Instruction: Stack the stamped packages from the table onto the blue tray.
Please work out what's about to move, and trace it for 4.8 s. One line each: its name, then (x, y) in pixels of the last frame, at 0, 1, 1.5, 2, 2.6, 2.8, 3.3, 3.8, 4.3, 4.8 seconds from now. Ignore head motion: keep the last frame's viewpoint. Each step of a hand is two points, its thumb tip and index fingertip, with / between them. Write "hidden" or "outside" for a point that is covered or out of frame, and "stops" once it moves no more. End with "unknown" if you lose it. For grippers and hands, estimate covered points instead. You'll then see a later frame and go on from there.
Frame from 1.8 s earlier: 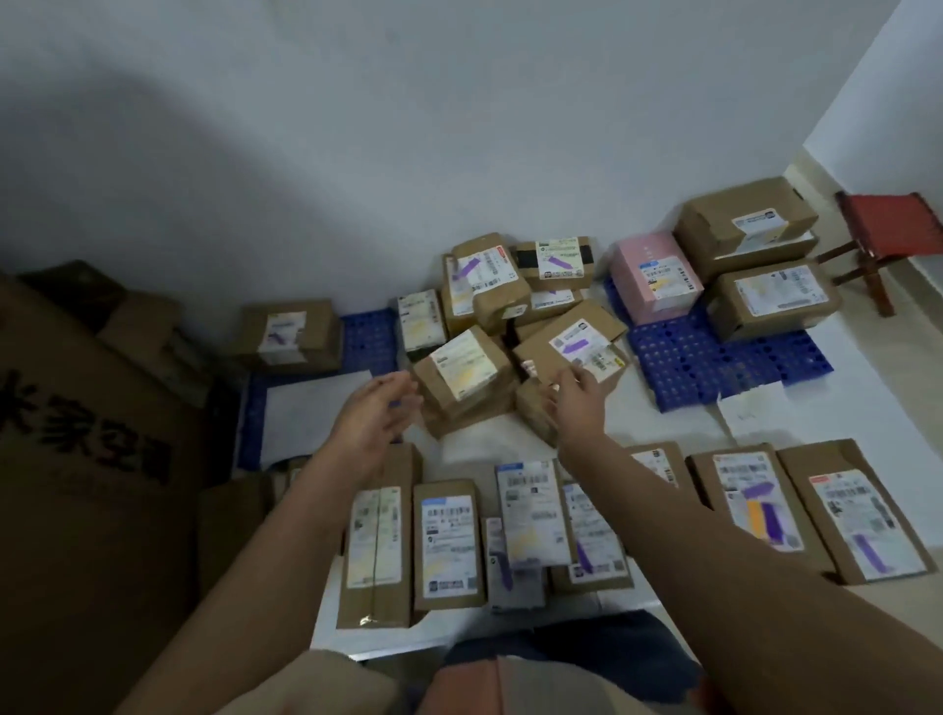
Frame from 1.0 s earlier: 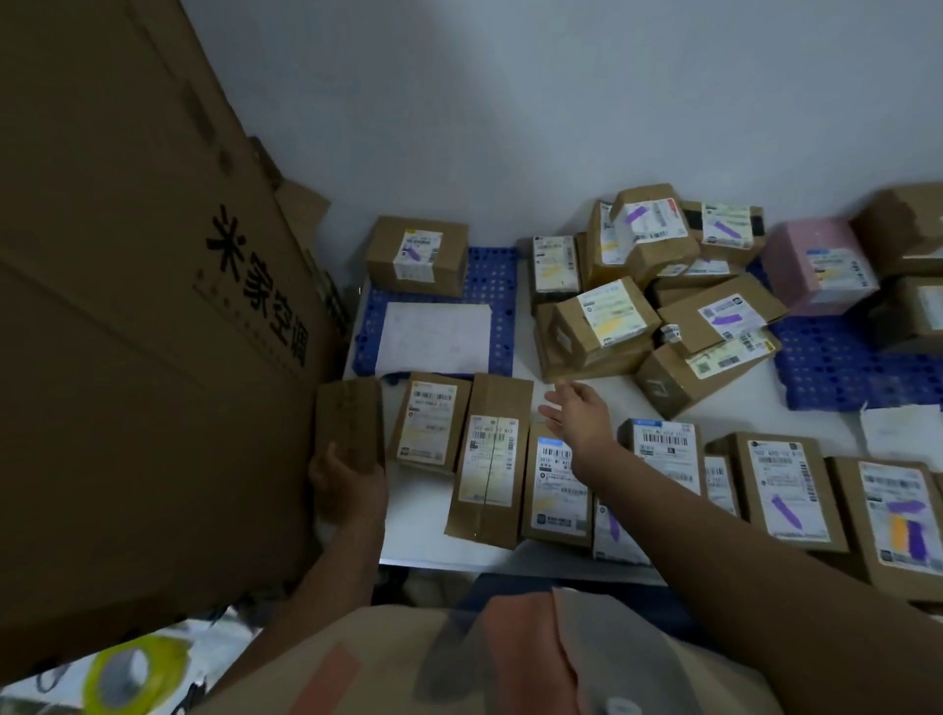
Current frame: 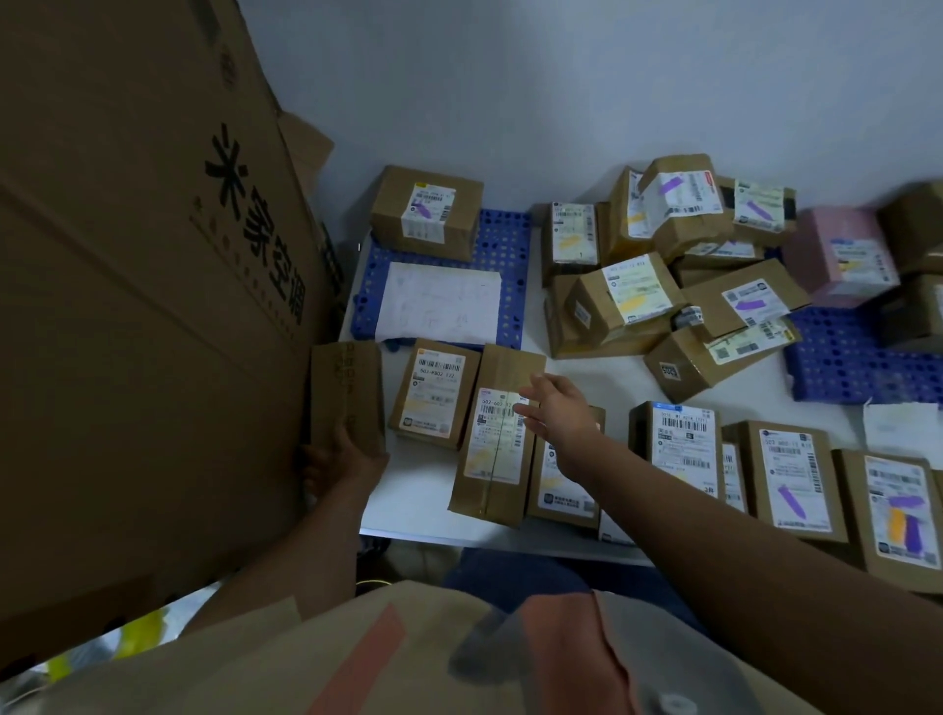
long brown box with printed side and yellow-marked label: (346, 401) (586, 291) (649, 300) (612, 317) (600, 291) (674, 278) outside outside outside outside
left hand: (390, 456)/(339, 420) (539, 362)/(559, 301) (609, 339)/(612, 261) (584, 323)/(592, 343) (574, 311)/(558, 291) (655, 284)/(629, 273) (817, 269)/(802, 272) (858, 276)/(839, 280) (860, 275)/(844, 279) (721, 314)/(712, 317)
right hand: (536, 377)/(530, 378) (605, 269)/(565, 310) (663, 274)/(621, 303) (645, 296)/(594, 306) (669, 307)/(628, 316) (703, 313)/(675, 322) outside/(942, 363) outside outside (852, 354)/(826, 362)

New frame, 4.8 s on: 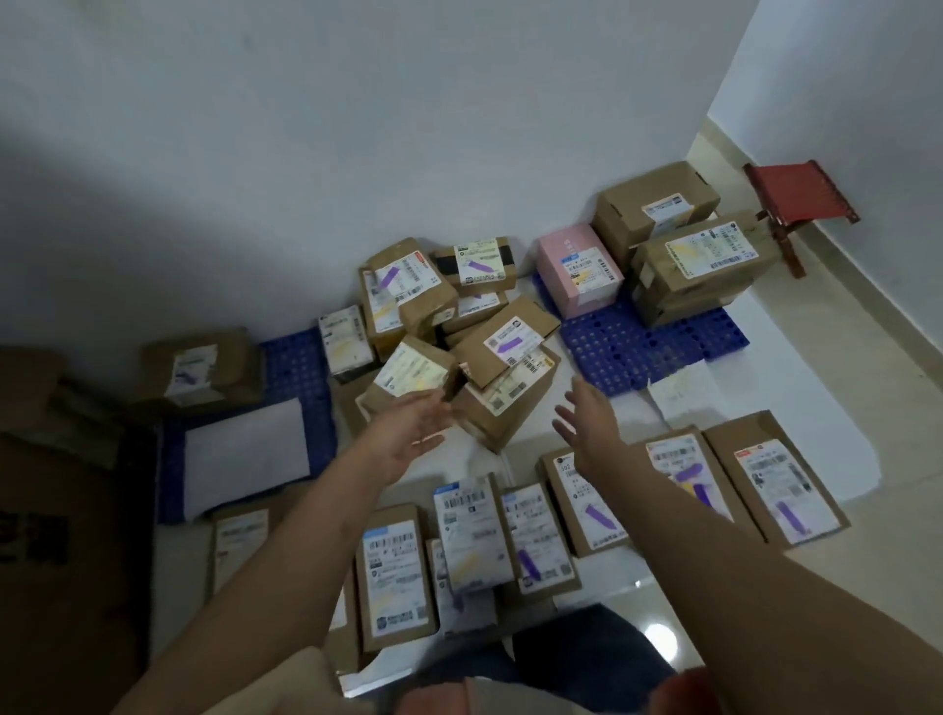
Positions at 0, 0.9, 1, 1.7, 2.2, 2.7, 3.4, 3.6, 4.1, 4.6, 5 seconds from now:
small black box with white label: (471, 535) (469, 506) (472, 498) (598, 355) (587, 264) (586, 240) (581, 231) stops
medium brown box with yellow-marked white label: (247, 558) (247, 558) (247, 558) (247, 558) (247, 558) (247, 558) (247, 558) (247, 558) (247, 558) (244, 554) (208, 553)
left hand: (442, 398)/(446, 396) (449, 529)/(434, 508) (454, 514)/(435, 498) (499, 370)/(502, 373) (496, 293)/(496, 301) (500, 287)/(500, 296) (424, 333)/(432, 334) (344, 394)/(354, 394) (225, 610)/(212, 601) (281, 585)/(230, 563) (248, 580)/(189, 555)
right hand: (573, 379)/(572, 384) (498, 506)/(487, 503) (501, 502)/(490, 497) (620, 372)/(599, 373) (613, 258)/(601, 269) (617, 249)/(605, 256) (570, 284)/(558, 301) (514, 331)/(503, 339) (395, 482)/(398, 482) (350, 498)/(354, 502) (337, 498)/(339, 499)

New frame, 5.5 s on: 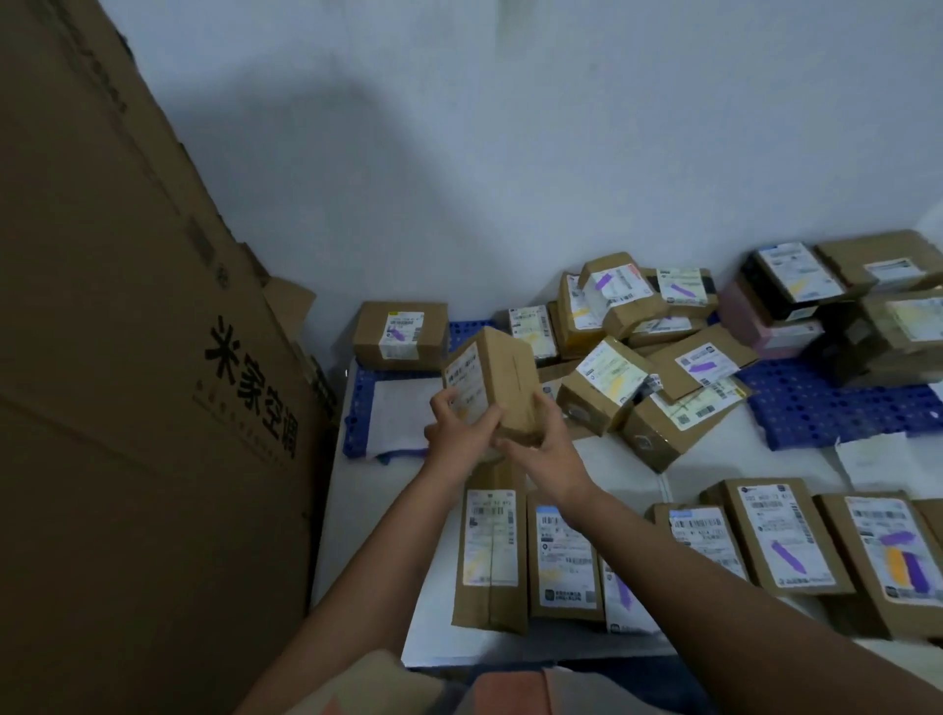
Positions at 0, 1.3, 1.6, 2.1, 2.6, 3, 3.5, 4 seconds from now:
medium brown box with yellow-marked white label: (491, 383) (886, 302) (930, 251) (909, 231) stops
left hand: (501, 404)/(459, 390) (706, 287)/(688, 294) (751, 261)/(730, 267) (765, 263)/(741, 268) (763, 273)/(747, 275) (632, 340)/(623, 338) (476, 516)/(452, 499) (529, 588)/(477, 510)
right hand: (492, 439)/(533, 392) (918, 304)/(912, 336) outside/(938, 279) (921, 245)/(899, 262) (911, 250)/(879, 272) (755, 372)/(739, 376) (630, 458)/(621, 464) (610, 485)/(604, 490)

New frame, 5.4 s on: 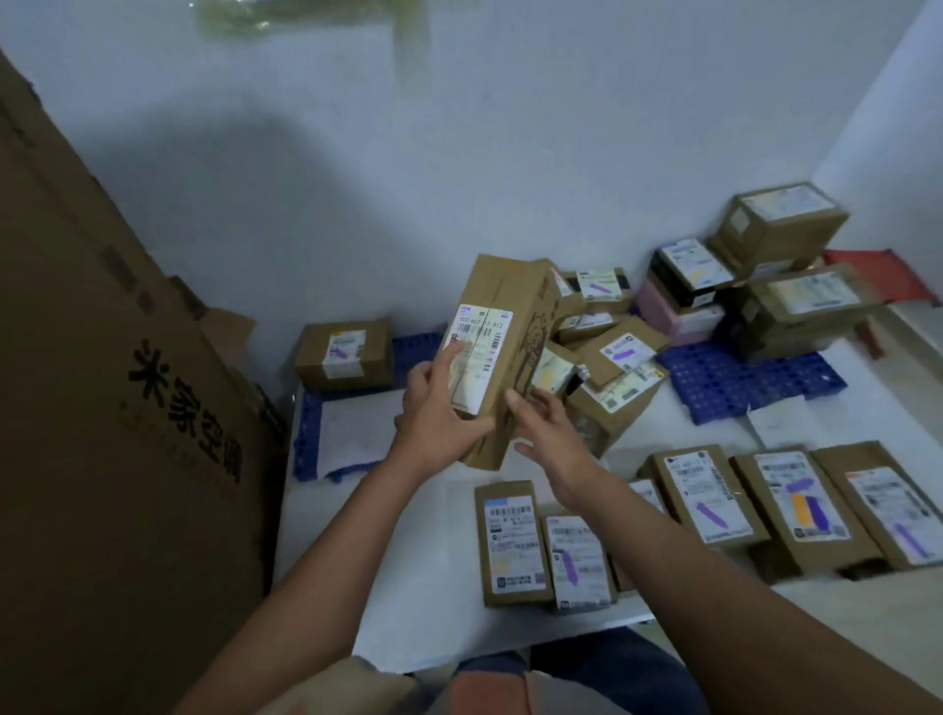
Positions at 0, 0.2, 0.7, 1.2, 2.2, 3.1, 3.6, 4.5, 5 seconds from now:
long brown box with tape across its label: (497, 354) (576, 341) (775, 396) (817, 369) (798, 360) stops
small brown box with yellow-marked yellowish label: (553, 370) (553, 370) (553, 370) (553, 370) (553, 370) (553, 370) (539, 373) (539, 376) (575, 370)
left hand: (495, 416)/(459, 338) (564, 406)/(547, 325) (654, 374)/(647, 337) (686, 341)/(682, 322) (676, 352)/(677, 339) (501, 443)/(501, 432) (480, 418)/(476, 409) (479, 398)/(470, 401) (572, 392)/(546, 394)
right hand: (511, 395)/(528, 387) (566, 383)/(590, 380) (772, 394)/(765, 437) (826, 363)/(819, 405) (786, 369)/(782, 381) (614, 402)/(610, 408) (544, 388)/(551, 401) (538, 390)/(532, 402) (574, 393)/(563, 395)

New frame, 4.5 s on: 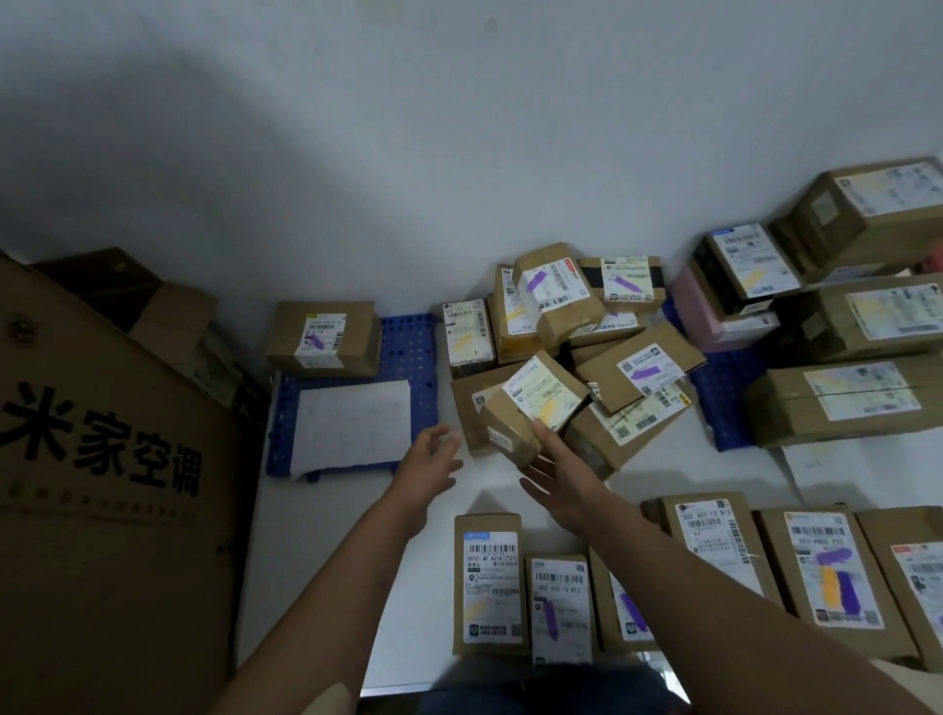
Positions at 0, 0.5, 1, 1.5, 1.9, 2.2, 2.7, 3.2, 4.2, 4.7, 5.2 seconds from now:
long brown box with tape across its label: (855, 398) (855, 398) (855, 398) (874, 392) (865, 405) (868, 404) (843, 413) (833, 413) stops
small brown box with yellow-marked yellowish label: (535, 402) (577, 409) (679, 335) (749, 331) (758, 337) (763, 349) (750, 363) (760, 360) stops
left hand: (459, 433)/(451, 426) (568, 450)/(540, 432) (685, 355)/(663, 358) (754, 332)/(729, 336) (773, 332)/(738, 344) (774, 344)/(750, 348) (756, 386)/(755, 385) (772, 381)/(761, 370) (550, 436)/(547, 424) (469, 431)/(471, 426) (462, 396)/(464, 393)
right hand: (531, 426)/(523, 433) (571, 454)/(558, 444) (748, 400)/(753, 396) (771, 384)/(772, 367) (777, 406)/(777, 384) (834, 392)/(825, 381) (892, 426)/(901, 410) (882, 424)/(889, 428) (680, 430)/(690, 429) (606, 374)/(611, 369) (580, 292)/(584, 317)

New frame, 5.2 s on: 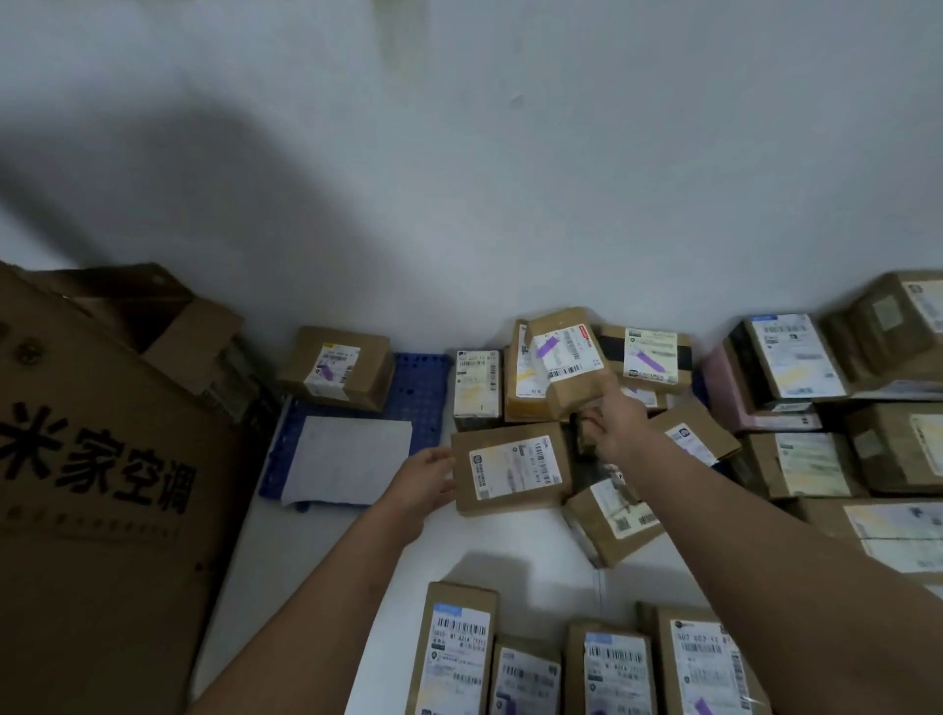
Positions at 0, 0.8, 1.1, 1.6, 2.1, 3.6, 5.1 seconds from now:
small brown box with purple-marked, red-cornered label: (570, 358) (477, 399) (411, 411) (410, 391) (412, 376) stops
yellow-taped box with yellow-marked label: (528, 369) (528, 369) (528, 369) (528, 369) (528, 369) (528, 369) (564, 397)
left hand: (454, 460)/(458, 455) (416, 455)/(422, 453) (339, 450)/(346, 447) (324, 432)/(330, 431) (344, 402)/(346, 401) (484, 409)/(476, 401) (530, 406)/(515, 409)
right hand: (596, 366)/(599, 389) (505, 423)/(493, 430) (425, 424)/(425, 436) (411, 412)/(411, 419) (415, 412)/(428, 414) (576, 399)/(591, 391) (624, 444)/(603, 449)

